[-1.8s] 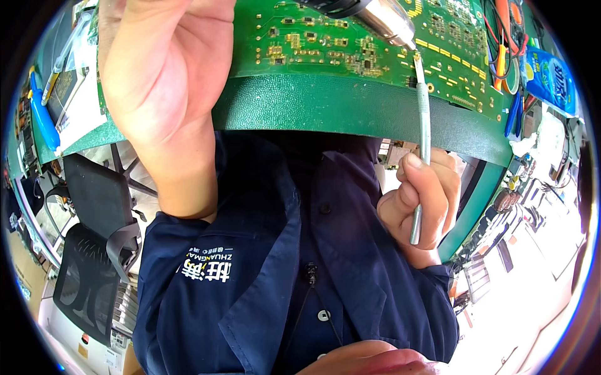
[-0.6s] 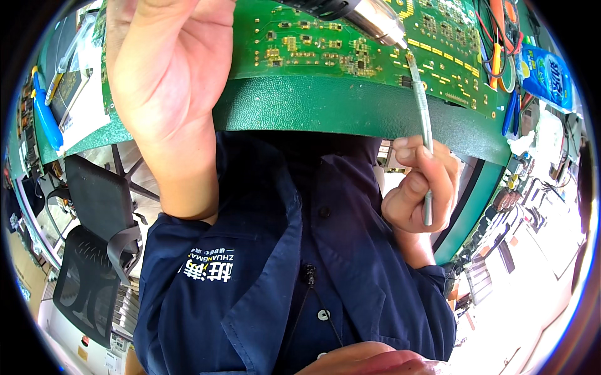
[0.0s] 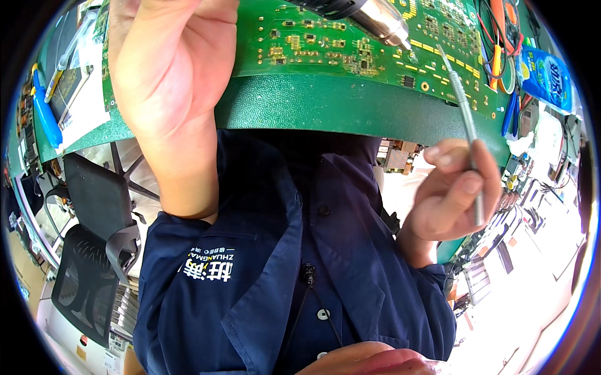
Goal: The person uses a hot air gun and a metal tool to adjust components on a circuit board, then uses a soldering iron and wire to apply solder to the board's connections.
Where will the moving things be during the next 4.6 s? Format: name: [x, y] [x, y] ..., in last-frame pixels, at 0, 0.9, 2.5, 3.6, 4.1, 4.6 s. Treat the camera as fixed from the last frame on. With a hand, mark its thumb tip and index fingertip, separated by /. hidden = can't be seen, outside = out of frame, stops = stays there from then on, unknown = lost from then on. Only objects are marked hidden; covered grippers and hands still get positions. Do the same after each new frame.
slim metal scalpel tool: [469, 127] [471, 14] [468, 14] hidden hidden hidden

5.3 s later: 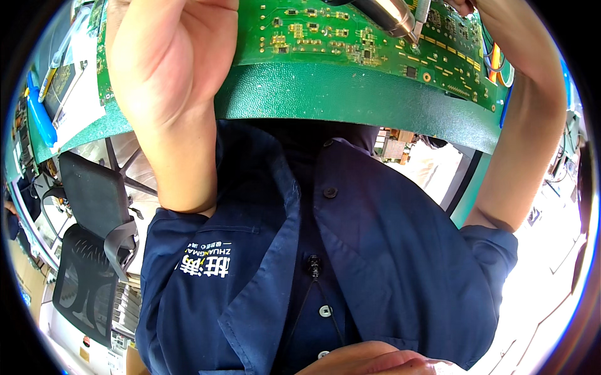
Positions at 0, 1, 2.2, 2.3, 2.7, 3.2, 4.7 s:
black hot air gun with metal nozzle: [366, 4] [361, 2] outside hidden hidden hidden hidden
slim metal scalpel tool: [424, 7] [418, 6] [462, 145] [443, 142] [432, 136] [424, 130] [477, 100]

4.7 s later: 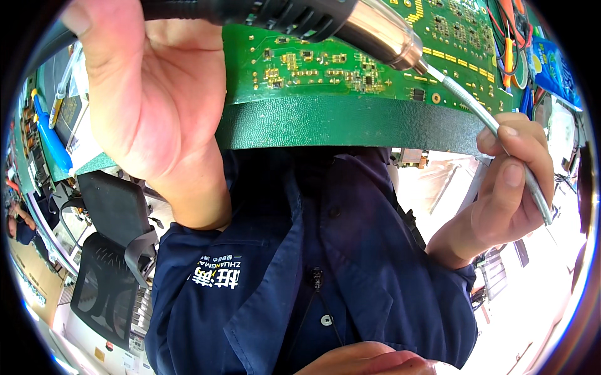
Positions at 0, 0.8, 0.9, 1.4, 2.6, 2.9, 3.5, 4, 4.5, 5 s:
slim metal scalpel tool: [494, 127] [503, 112] [507, 119] [503, 106] [455, 158] [456, 156] [456, 154] [451, 153] [437, 152] [435, 152]
right hand: [510, 164]/[504, 120] [521, 158]/[513, 115] [527, 162]/[518, 118] [534, 144]/[513, 96] [452, 180]/[465, 158] [452, 180]/[465, 159] [452, 178]/[464, 157] [448, 176]/[460, 156] [428, 173]/[445, 159] [421, 171]/[442, 158]

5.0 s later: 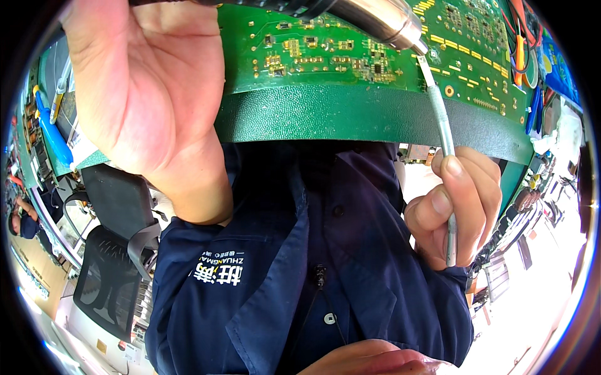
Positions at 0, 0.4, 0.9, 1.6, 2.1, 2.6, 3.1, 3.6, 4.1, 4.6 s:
slim metal scalpel tool: [448, 150] [446, 147] [461, 153] [463, 148] [462, 145] [460, 143] [462, 146] [462, 143] [465, 133] [464, 133]
right hand: [433, 169]/[456, 156] [431, 166]/[451, 152] [454, 176]/[469, 156] [456, 173]/[470, 152] [455, 169]/[467, 149] [450, 165]/[464, 148] [451, 170]/[466, 151] [457, 170]/[467, 149] [455, 157]/[469, 139] [456, 161]/[471, 133]

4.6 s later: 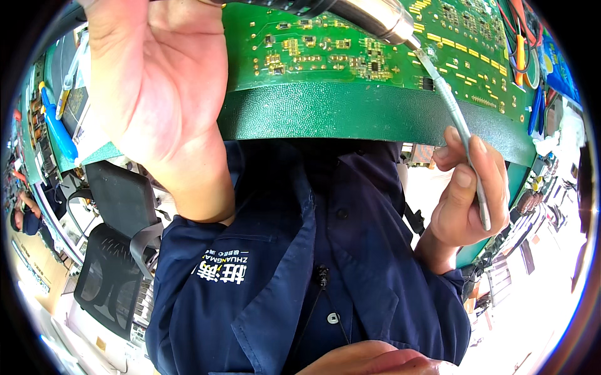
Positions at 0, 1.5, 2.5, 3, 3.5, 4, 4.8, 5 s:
slim metal scalpel tool: [464, 131] [510, 66] [486, 108] [492, 112] [469, 125] [454, 126] [550, 100] [529, 58]
right hand: [457, 160]/[471, 132] [540, 84]/[518, 55] [502, 133]/[502, 100] [511, 134]/[516, 108] [479, 151]/[483, 128] [456, 149]/[464, 131] unknown

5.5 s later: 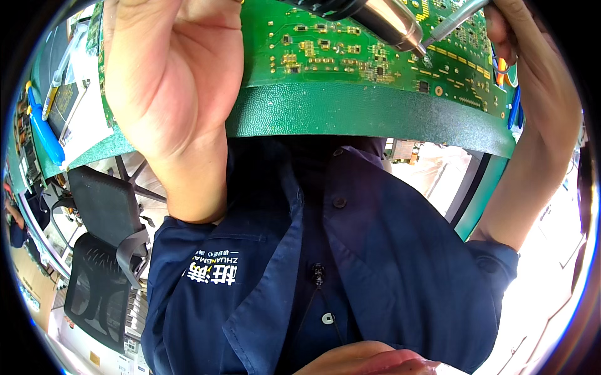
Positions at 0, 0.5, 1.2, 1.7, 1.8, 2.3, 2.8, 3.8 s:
black hot air gun with metal nozzle: [351, 7] [348, 5] [355, 14] [365, 17] [365, 18] [367, 18] [373, 20] [360, 15]
slim metal scalpel tool: [460, 15] [454, 7] [445, 14] [440, 16] [441, 17] [440, 19] [435, 21] [417, 15]

